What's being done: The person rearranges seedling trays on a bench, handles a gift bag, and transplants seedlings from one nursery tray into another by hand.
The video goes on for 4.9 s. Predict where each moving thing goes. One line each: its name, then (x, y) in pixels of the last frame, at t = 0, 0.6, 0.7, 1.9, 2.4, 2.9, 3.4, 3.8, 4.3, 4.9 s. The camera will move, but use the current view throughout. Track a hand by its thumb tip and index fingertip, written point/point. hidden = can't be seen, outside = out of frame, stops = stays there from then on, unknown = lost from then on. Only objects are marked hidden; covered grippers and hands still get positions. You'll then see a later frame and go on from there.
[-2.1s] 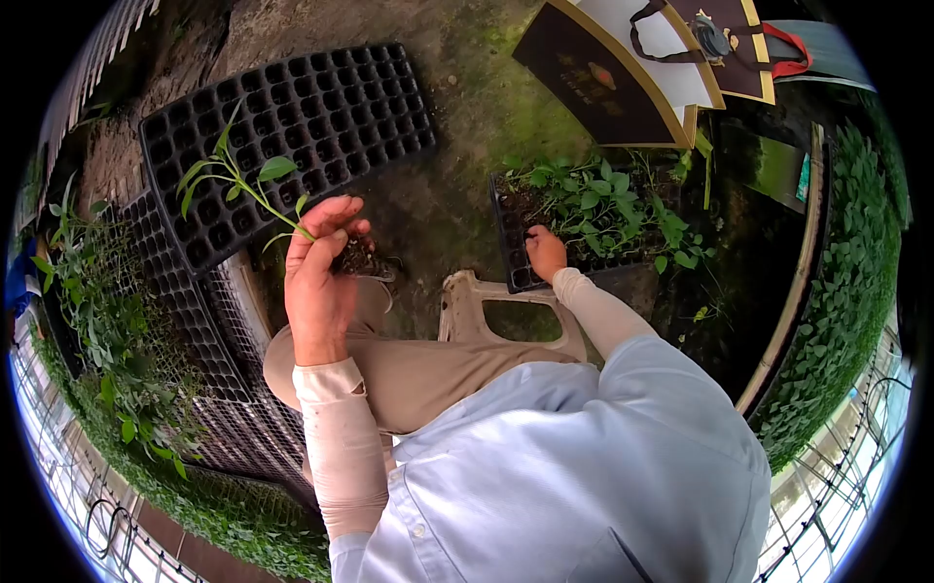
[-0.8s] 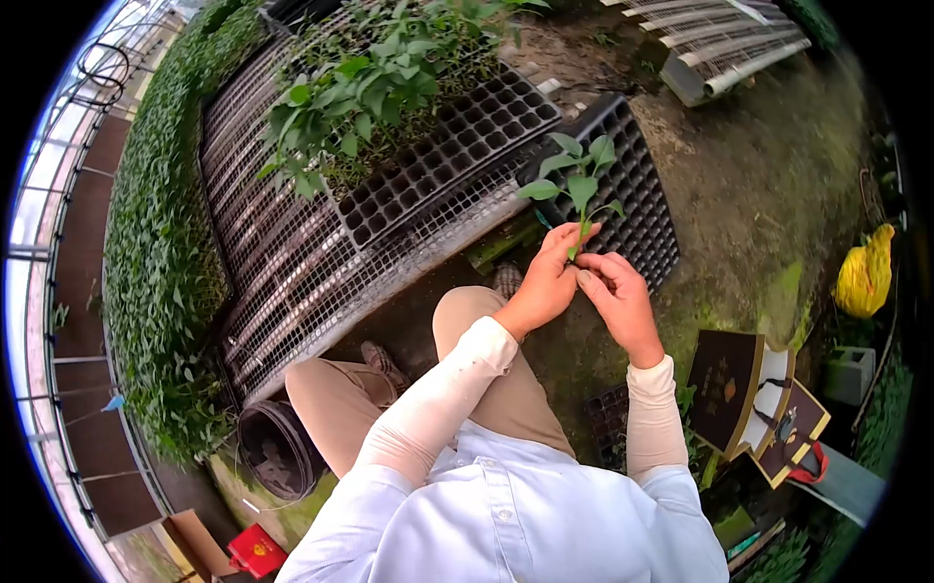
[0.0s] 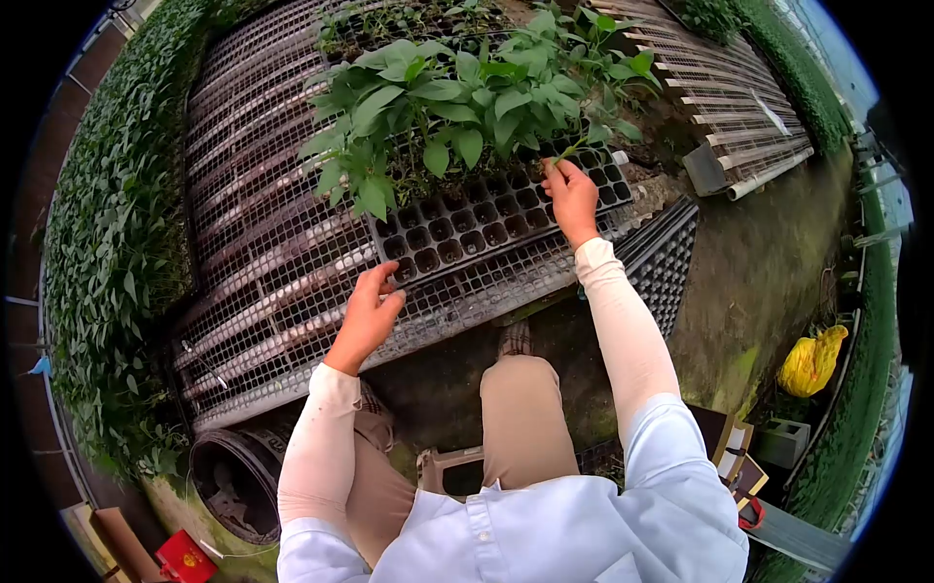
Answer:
black cell tray dense with seedlings: (146, 189) (146, 189) (146, 189) (139, 247) (211, 276) (238, 268) (245, 263) (231, 272) stops
green seedling: (576, 143) (553, 117) (547, 121) hidden hidden hidden hidden hidden hidden hidden
green seedling: hidden hidden hidden hidden hidden (276, 256) (297, 250) (404, 159) (385, 174) (386, 156)
left hand: (401, 297)/(397, 266) (366, 290)/(360, 264) (327, 285)/(319, 262) (204, 286)/(202, 293) (297, 322)/(290, 319) (310, 330)/(306, 327) (335, 361)/(328, 350) (346, 363)/(339, 342) (328, 349)/(320, 338) (277, 358)/(274, 342)
right hand: (547, 167)/(544, 166) (533, 157)/(541, 150) (531, 166)/(538, 156) (336, 352)/(332, 355) (346, 310)/(342, 311) (322, 296)/(318, 286) (330, 299)/(337, 293) (388, 220)/(393, 218) (383, 228)/(391, 224) (302, 304)/(298, 301)

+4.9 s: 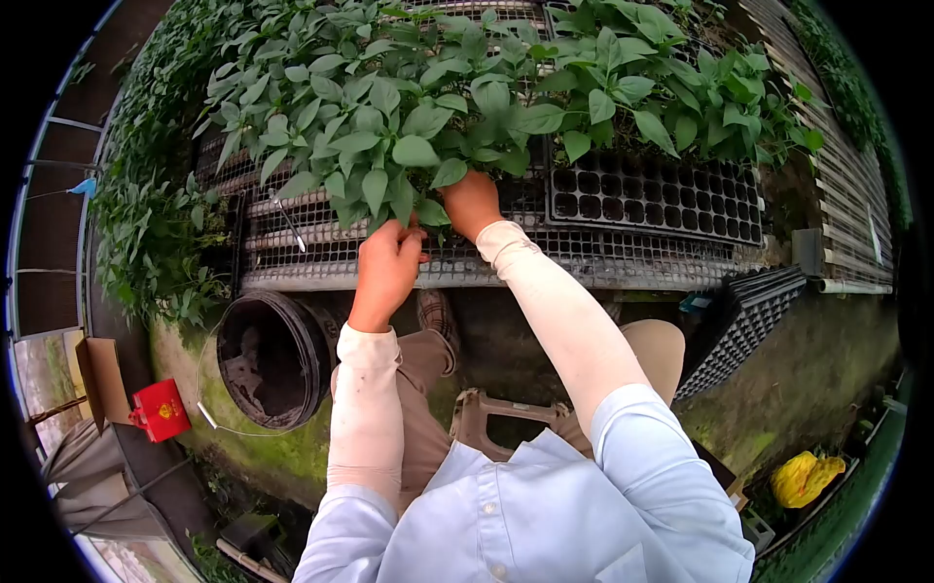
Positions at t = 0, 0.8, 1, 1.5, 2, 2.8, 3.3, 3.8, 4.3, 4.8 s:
black cell tray dense with seedlings: (376, 128) (376, 128) (376, 128) (376, 128) (376, 128) (376, 128) (376, 128) (376, 128) (378, 119) (341, 134)
green seedling: (430, 143) (624, 117) (623, 108) hidden hidden hidden hidden hidden hidden hidden
green seedling: hidden hidden hidden hidden hidden (414, 156) (645, 158) (638, 127) (647, 124) hidden
left hand: (414, 236)/(414, 218) (359, 233)/(366, 225) (364, 224)/(366, 211) (408, 223)/(415, 208) (383, 203)/(390, 187) (362, 207)/(376, 195) (378, 219)/(384, 207) (385, 225)/(381, 221) (417, 213)/(412, 207) (330, 220)/(332, 219)
right hand: (450, 193)/(446, 189) (588, 156)/(595, 158) (587, 161)/(592, 153) (466, 238)/(463, 218) (455, 228)/(454, 221) (432, 180)/(434, 173) (606, 187)/(605, 183) (612, 164)/(619, 162) (514, 187)/(517, 181) (464, 170)/(468, 159)

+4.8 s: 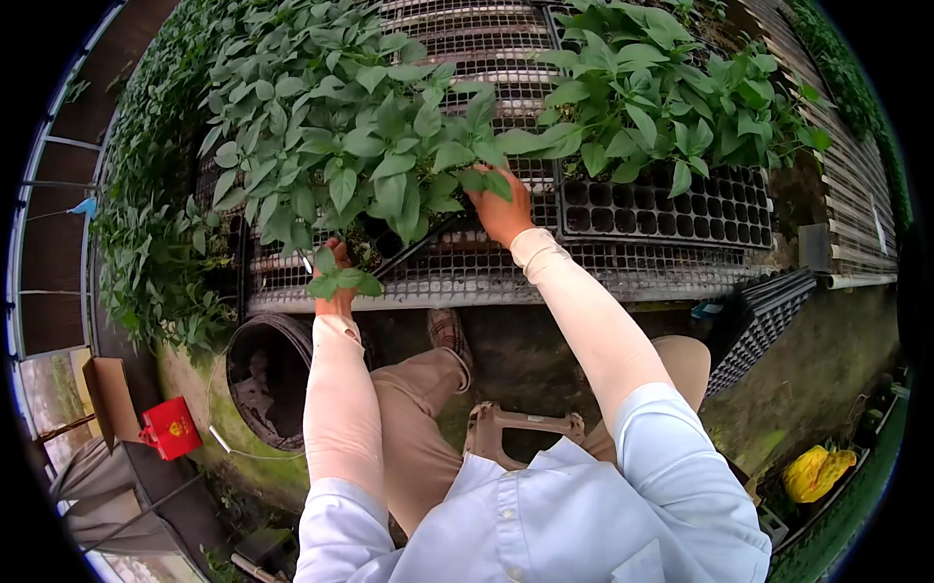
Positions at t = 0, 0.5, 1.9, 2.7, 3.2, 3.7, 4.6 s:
black cell tray dense with seedlings: (343, 153) (341, 164) (352, 152) (352, 152) (346, 147) (384, 141) (389, 125)
green seedling: hidden (441, 142) (671, 145) (678, 141) hidden hidden hidden
left hand: (336, 241)/(338, 240) (381, 293)/(378, 285) (552, 261)/(562, 240) (473, 259)/(467, 251) (439, 261)/(434, 259) (392, 242)/(398, 244) (422, 198)/(424, 194)
right hand: (473, 188)/(476, 176) (465, 191)/(467, 183) (645, 174)/(647, 169) (660, 185)/(664, 177) (471, 176)/(482, 174) (459, 221)/(466, 218) (459, 176)/(463, 173)

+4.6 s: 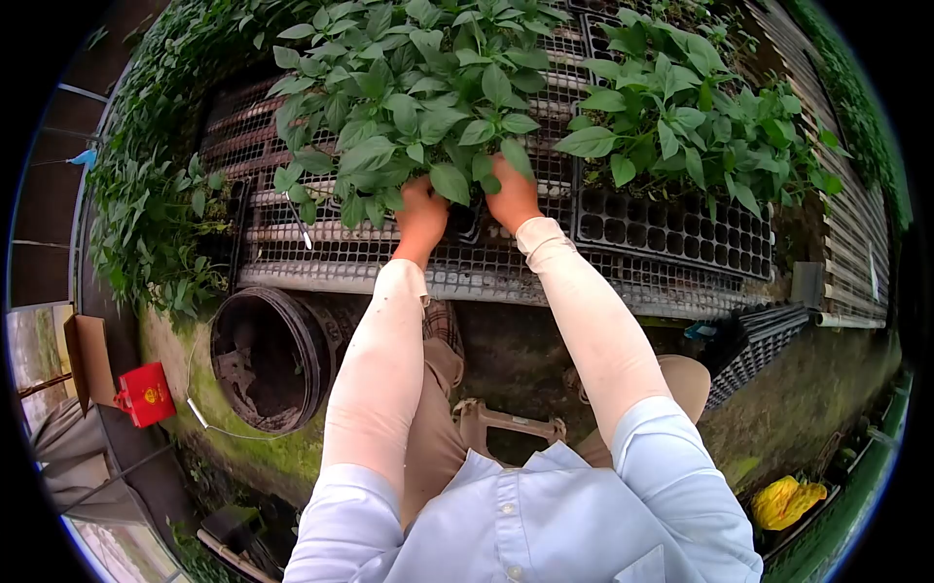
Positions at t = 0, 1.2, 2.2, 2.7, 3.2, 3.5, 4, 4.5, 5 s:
green seedling: (493, 124) (724, 185) (735, 184) hidden hidden hidden hidden hidden hidden
green seedling: (409, 153) (597, 198) (779, 208) (748, 193) (735, 194) hidden hidden hidden hidden
green seedling: hidden hidden hidden hidden hidden hidden (488, 107) (751, 232) (763, 209)
green seedling: hidden hidden hidden hidden hidden (409, 148) (401, 128) (469, 131) (577, 169)
left hand: (441, 185)/(442, 181) (609, 258)/(610, 255) (619, 258)/(620, 241) (566, 247)/(567, 236) (467, 212)/(467, 212) (444, 176)/(444, 162) (433, 157)/(432, 150) (517, 161)/(527, 162) (610, 217)/(610, 220)
right hand: (482, 168)/(486, 166) (698, 213)/(702, 210) (735, 221)/(740, 219) (714, 210)/(717, 214) (681, 231)/(683, 225) (552, 207)/(544, 196) (473, 143)/(480, 139) (700, 245)/(696, 246) (733, 211)/(735, 214)

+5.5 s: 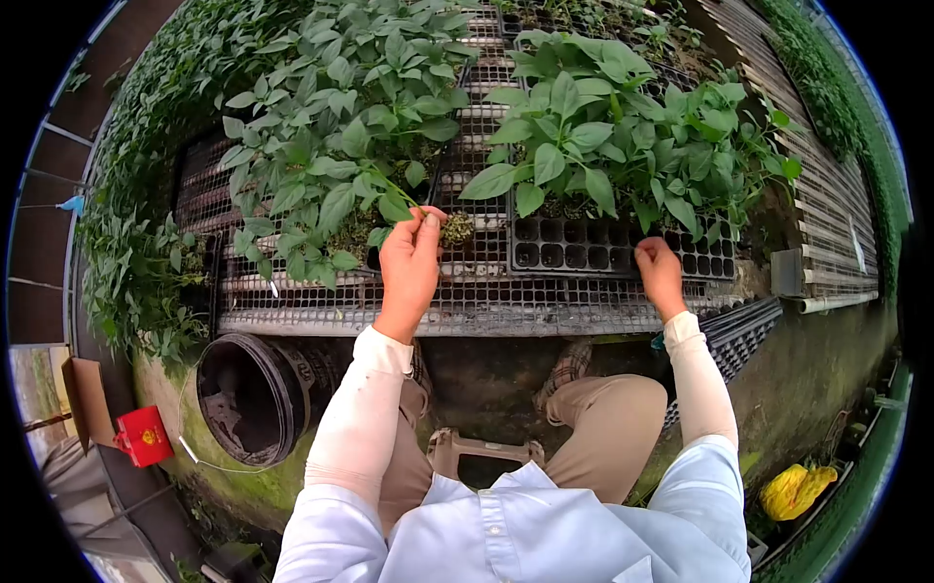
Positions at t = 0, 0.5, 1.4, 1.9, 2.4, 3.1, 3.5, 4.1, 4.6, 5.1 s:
black cell tray partly filled with seedlings: (616, 178) (616, 178) (616, 178) (616, 178) (616, 178) (613, 186) (629, 197) (616, 199) (616, 199) (610, 192)
green seedling: (388, 187) (314, 187) (498, 204) (560, 194) (537, 172) (420, 180) (615, 256) (751, 261) (725, 221) (731, 221)
green seedling: hidden (401, 122) (700, 259) (733, 188) (733, 184) hidden hidden hidden hidden hidden
left hand: (434, 218)/(445, 221) (366, 212)/(379, 214) (471, 224)/(480, 230) (507, 228)/(513, 235) (508, 219)/(515, 227) (457, 221)/(468, 224) (581, 273)/(582, 269) (670, 288)/(672, 267) (548, 302)/(554, 286) (418, 241)/(389, 208)
right hand: (637, 249)/(638, 248) (419, 178)/(420, 166) (659, 276)/(655, 273) (703, 201)/(705, 202) (696, 219)/(699, 213) (618, 290)/(615, 282) (626, 304)/(624, 286) (706, 264)/(704, 260) (689, 231)/(695, 230) (604, 286)/(602, 283)

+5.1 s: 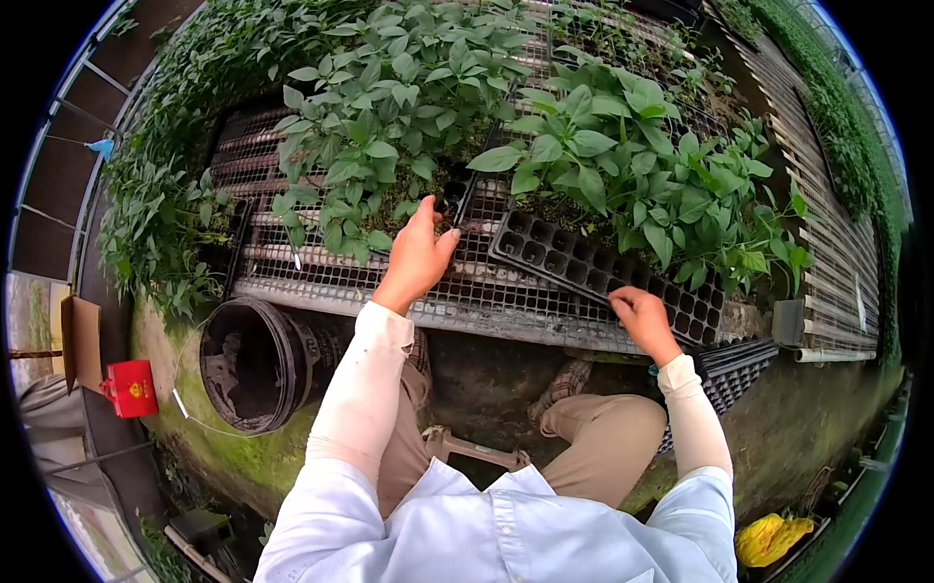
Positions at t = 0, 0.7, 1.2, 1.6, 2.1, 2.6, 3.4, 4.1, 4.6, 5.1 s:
green seedling: hidden (385, 142) (501, 176) (712, 282) (747, 263) (735, 259) hidden hidden hidden hidden
green seedling: hidden hidden (358, 152) (385, 141) (371, 143) (376, 98) (780, 284) (775, 281) (768, 293) (776, 266)
left hand: (454, 233)/(431, 199) (357, 199)/(334, 176) (384, 195)/(381, 180) (399, 173)/(399, 167) (394, 169)/(393, 171) (416, 125)/(424, 121) (741, 290)/(735, 284) (737, 284)/(734, 278) (712, 299)/(725, 291) (625, 290)/(625, 288)
right hand: (615, 301)/(613, 299) (396, 194)/(399, 181) (462, 208)/(463, 204) (663, 304)/(663, 302) (717, 280)/(719, 280) (687, 303)/(691, 299) (558, 350)/(552, 338) (555, 350)/(548, 331) (552, 353)/(551, 329) (543, 364)/(550, 355)

